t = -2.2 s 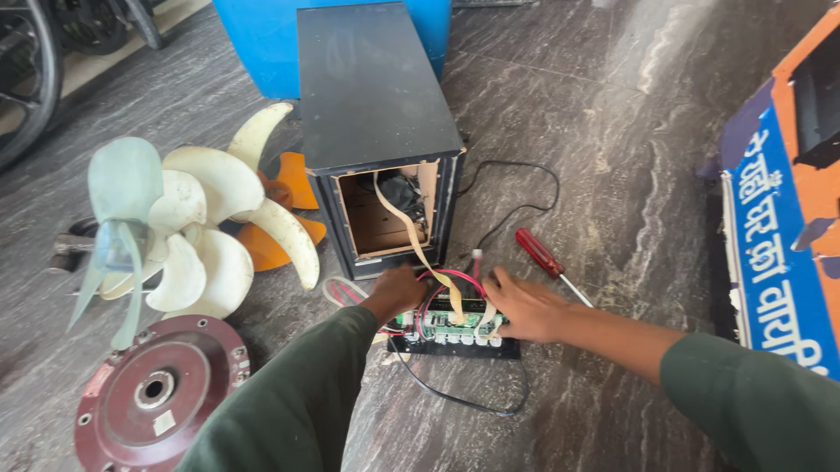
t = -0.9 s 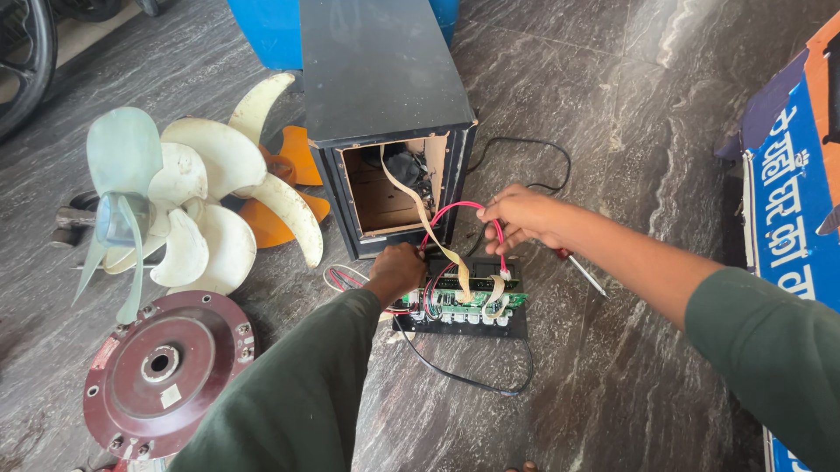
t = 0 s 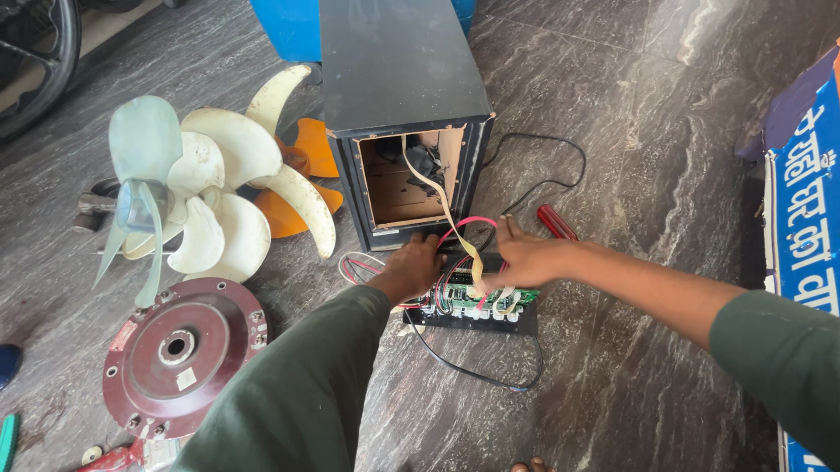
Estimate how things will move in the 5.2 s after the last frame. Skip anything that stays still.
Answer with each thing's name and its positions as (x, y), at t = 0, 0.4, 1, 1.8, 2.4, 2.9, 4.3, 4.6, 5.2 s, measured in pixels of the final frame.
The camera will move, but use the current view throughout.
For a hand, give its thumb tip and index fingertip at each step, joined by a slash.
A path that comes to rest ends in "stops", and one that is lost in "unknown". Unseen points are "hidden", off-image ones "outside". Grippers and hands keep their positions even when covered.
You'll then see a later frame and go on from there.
green circuit board on black panel with wires: (472, 302) (467, 296) (470, 288) (469, 277) (472, 283) stops
left hand: (446, 257)/(435, 244) (444, 269)/(434, 248) (442, 288)/(428, 246) (421, 223)/(424, 214) (425, 225)/(431, 219) (434, 234)/(432, 217) (426, 272)/(427, 265) (416, 276)/(421, 270) (418, 267)/(421, 258)
right hand: (481, 285)/(503, 221) (504, 321)/(513, 248) (508, 308)/(534, 280) (510, 296)/(528, 263) (480, 258)/(500, 248) (445, 235)/(443, 230) (457, 250)/(448, 245) (441, 298)/(450, 269) (450, 313)/(452, 267)

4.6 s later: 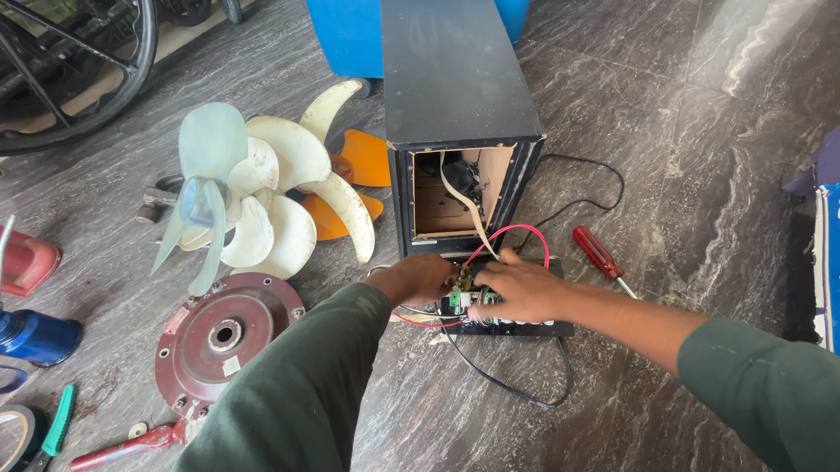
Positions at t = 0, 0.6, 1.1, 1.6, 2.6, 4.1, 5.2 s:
green circuit board on black panel with wires: (505, 304) (507, 303) (504, 302) (503, 296) (504, 301) (483, 300) (489, 294)
left hand: (449, 288)/(454, 283) (452, 279)/(454, 271) (468, 273)/(455, 272) (457, 271)/(449, 270) (488, 270)/(479, 272) (424, 312)/(419, 301) (405, 308)/(400, 280)
right hand: (474, 313)/(484, 285) (482, 328)/(486, 283) (479, 325)/(483, 277) (471, 328)/(470, 269) (505, 331)/(501, 273) (479, 351)/(438, 303) (448, 330)/(434, 297)

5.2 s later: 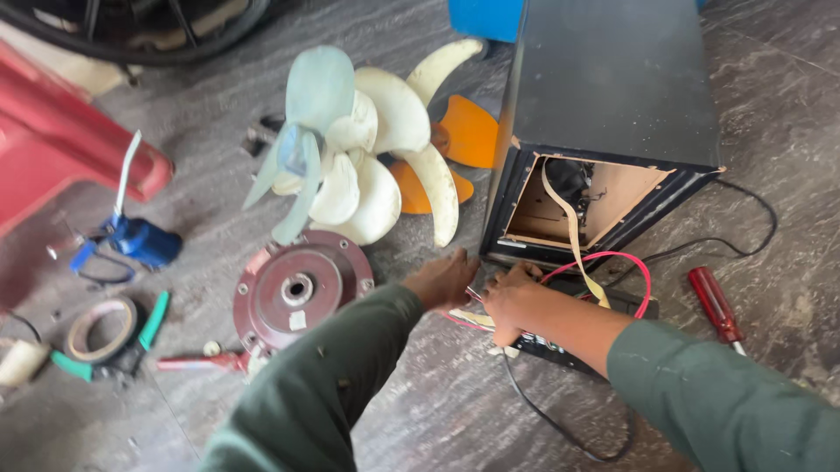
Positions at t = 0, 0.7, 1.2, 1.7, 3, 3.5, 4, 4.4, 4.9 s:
green circuit board on black panel with wires: (571, 334) (570, 353) stops
black speaker cabinet: (606, 131) (606, 131) (600, 119) (599, 122) (622, 136) (631, 143) (623, 126) (617, 129) (634, 140)
left hand: (464, 300)/(467, 269) (502, 279)/(513, 230) (495, 259)/(528, 234) (510, 261)/(516, 244) (553, 208)/(531, 182) (554, 212)/(533, 193) (538, 184)/(520, 175) (531, 175)/(530, 160) (514, 219)/(505, 169)
right hand: (505, 338)/(497, 296) (515, 259)/(520, 242) (547, 279)/(554, 229) (552, 252)/(549, 234) (545, 209)/(578, 199) (551, 216)/(588, 209) (543, 200)/(572, 195) (536, 205)/(579, 197) (543, 211)/(583, 202)

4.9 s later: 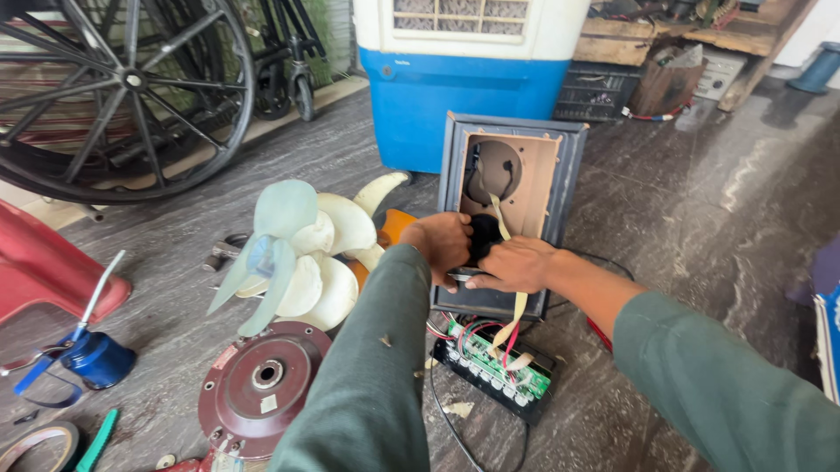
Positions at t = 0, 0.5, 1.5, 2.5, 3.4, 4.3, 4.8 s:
left hand: (449, 294)/(436, 256) (451, 296)/(438, 257) (450, 298)/(439, 257) (450, 296)/(436, 257) (458, 324)/(452, 288) (443, 284)/(451, 270) (441, 291)/(452, 277)
right hand: (470, 284)/(498, 277) (474, 288)/(506, 280) (473, 287)/(502, 278) (472, 286)/(504, 278) (502, 319)/(506, 298) (485, 300)/(487, 295) (484, 304)/(491, 302)

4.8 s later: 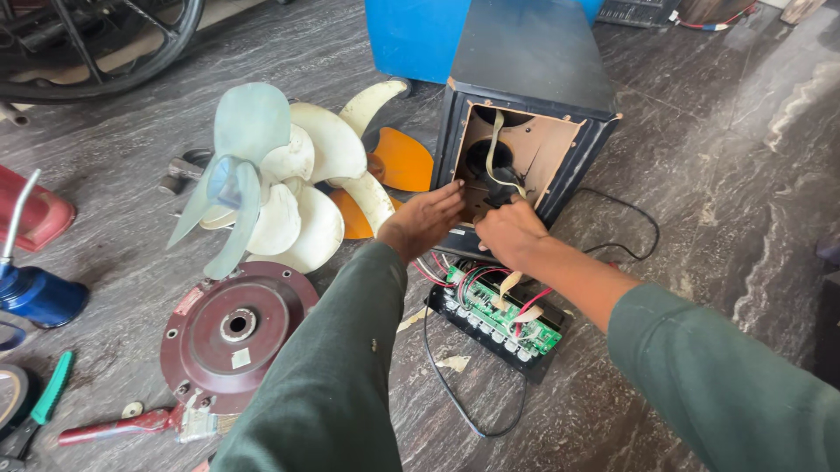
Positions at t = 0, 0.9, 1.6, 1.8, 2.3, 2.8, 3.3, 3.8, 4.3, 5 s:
green circuit board on black panel with wires: (497, 316) (497, 324) (497, 324) (497, 324) (497, 324) (497, 324) (497, 324) (497, 324) (497, 324) (487, 329)
black speaker cabinet: (522, 125) (523, 129) (515, 145) (512, 164) stops
red-handled paintbrush: (150, 421) (150, 421) (150, 421) (150, 421) (150, 421) (150, 421) (186, 407) (149, 252) (459, 191) (511, 260)
left hand: (439, 226)/(453, 210) (473, 314)/(466, 298) (418, 322)/(425, 278) (381, 322)/(391, 277) (355, 287)/(342, 261) (254, 363)/(261, 341) outside (149, 275)/(127, 269) (445, 224)/(431, 175) (444, 320)/(452, 294)
right hand: (486, 242)/(495, 240) (494, 243)/(484, 228) (448, 247)/(466, 240) (380, 256)/(401, 256) (309, 253)/(334, 247) (193, 346)/(199, 326) (207, 413)/(197, 378) (176, 264)/(170, 254) (452, 213)/(446, 193) (505, 268)/(490, 255)

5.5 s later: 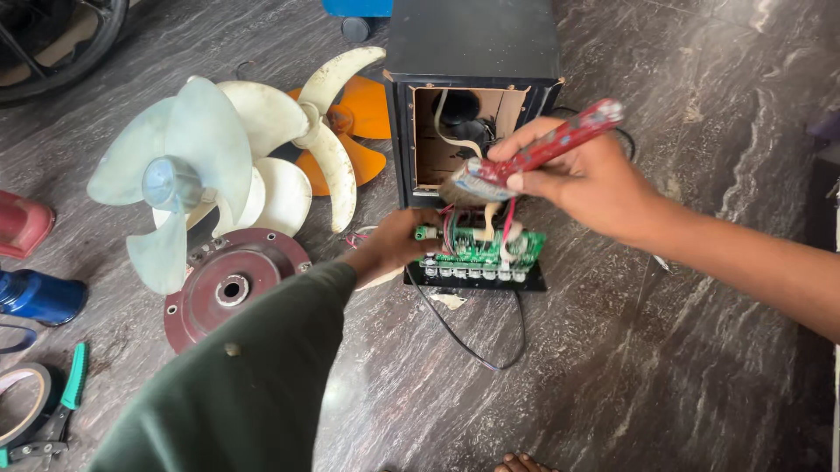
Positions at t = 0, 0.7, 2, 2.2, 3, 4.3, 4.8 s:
green circuit board on black panel with wires: (478, 252) (470, 261) (480, 246) (481, 243) (478, 242) (467, 218) (472, 218)
red-handled paintbrush: (522, 160) (508, 165) (462, 150) (482, 178) (494, 177) (514, 144) (513, 150)
left hand: (445, 248)/(444, 233) (427, 228)/(424, 230) (434, 205)/(430, 201) (427, 208)/(430, 193) (437, 189)/(429, 192) (426, 258)/(433, 188) (434, 257)/(436, 186)
right hand: (513, 180)/(500, 156) (511, 191)/(501, 186) (447, 175)/(471, 169) (450, 198)/(461, 192) (468, 207)/(476, 208) (487, 166)/(490, 170) (481, 178)/(493, 177)

